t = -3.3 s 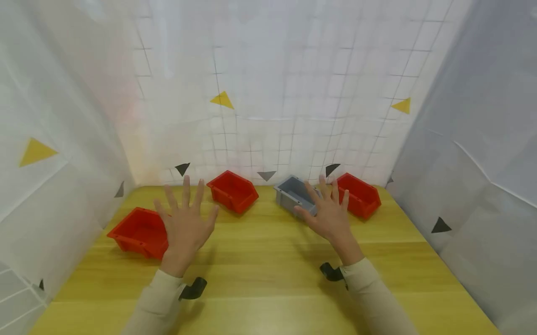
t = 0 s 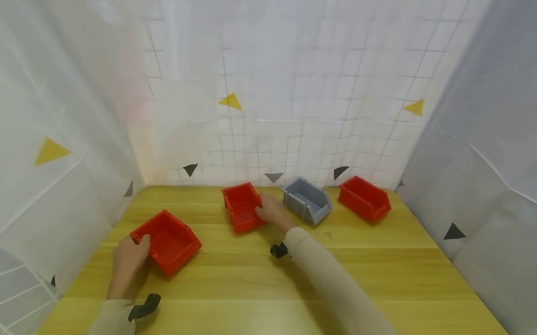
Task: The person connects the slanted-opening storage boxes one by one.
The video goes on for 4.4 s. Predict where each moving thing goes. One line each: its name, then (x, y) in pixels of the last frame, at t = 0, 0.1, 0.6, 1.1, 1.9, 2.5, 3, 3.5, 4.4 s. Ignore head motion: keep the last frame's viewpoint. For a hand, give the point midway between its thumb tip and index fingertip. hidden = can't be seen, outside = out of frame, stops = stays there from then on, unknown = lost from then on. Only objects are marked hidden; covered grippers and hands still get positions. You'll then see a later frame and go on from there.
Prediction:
red storage bin: (167, 242) (168, 243) (202, 251) (231, 266) (237, 268) stops
red storage bin: (244, 207) (244, 208) (263, 219) (285, 244) (288, 252) (290, 246) (284, 248) stops
left hand: (148, 242) (150, 241) (188, 242) (219, 248) (226, 243) stops
right hand: (262, 205) (263, 205) (282, 215) (306, 240) (308, 235) (310, 228) (304, 228) stops

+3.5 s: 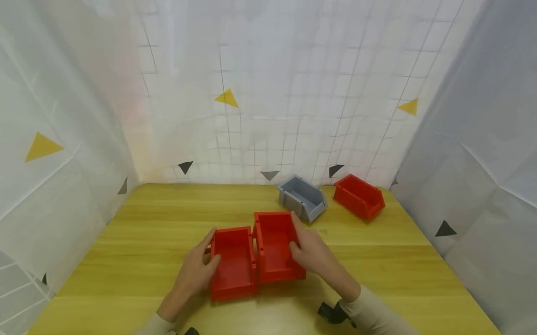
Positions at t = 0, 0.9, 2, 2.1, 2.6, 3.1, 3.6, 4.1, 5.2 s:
right hand: (298, 225) (295, 225) (245, 222) (243, 222) (246, 219) (244, 221) stops

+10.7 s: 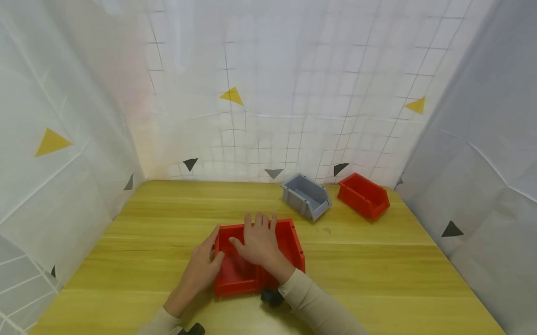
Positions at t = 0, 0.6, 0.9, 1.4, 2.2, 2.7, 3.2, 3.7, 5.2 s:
red storage bin: (237, 261) (237, 261) (238, 261) (232, 259) (227, 256) (223, 255) stops
red storage bin: (282, 251) (282, 253) (281, 252) (275, 253) (269, 250) (265, 248) stops
gray storage bin: (306, 196) (306, 196) (306, 196) (306, 196) (304, 198) (307, 203) (312, 202) (313, 195) (310, 214)
left hand: (226, 238) (226, 238) (226, 239) (221, 237) (217, 235) (214, 233) stops
right hand: (245, 228) (244, 227) (244, 228) (270, 202) (321, 186) (324, 196) (329, 197) (332, 193) (330, 206)

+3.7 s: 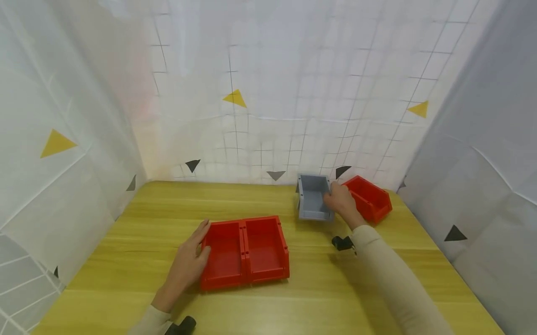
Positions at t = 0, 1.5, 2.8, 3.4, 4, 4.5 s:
gray storage bin: (315, 197) (312, 216) (306, 232) (305, 233) stops
right hand: (334, 195) (332, 209) (327, 223) (326, 225) stops

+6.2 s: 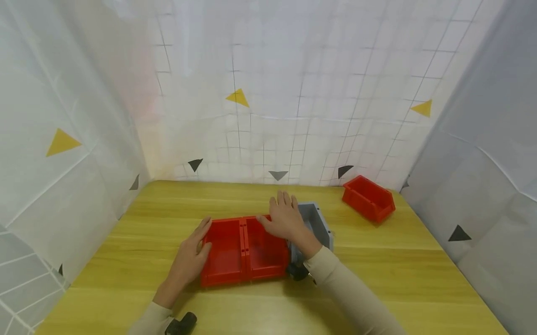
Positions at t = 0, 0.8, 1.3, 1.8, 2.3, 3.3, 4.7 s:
gray storage bin: (310, 233) (311, 233) (311, 234) (311, 234) (310, 237) (308, 242) (297, 241)

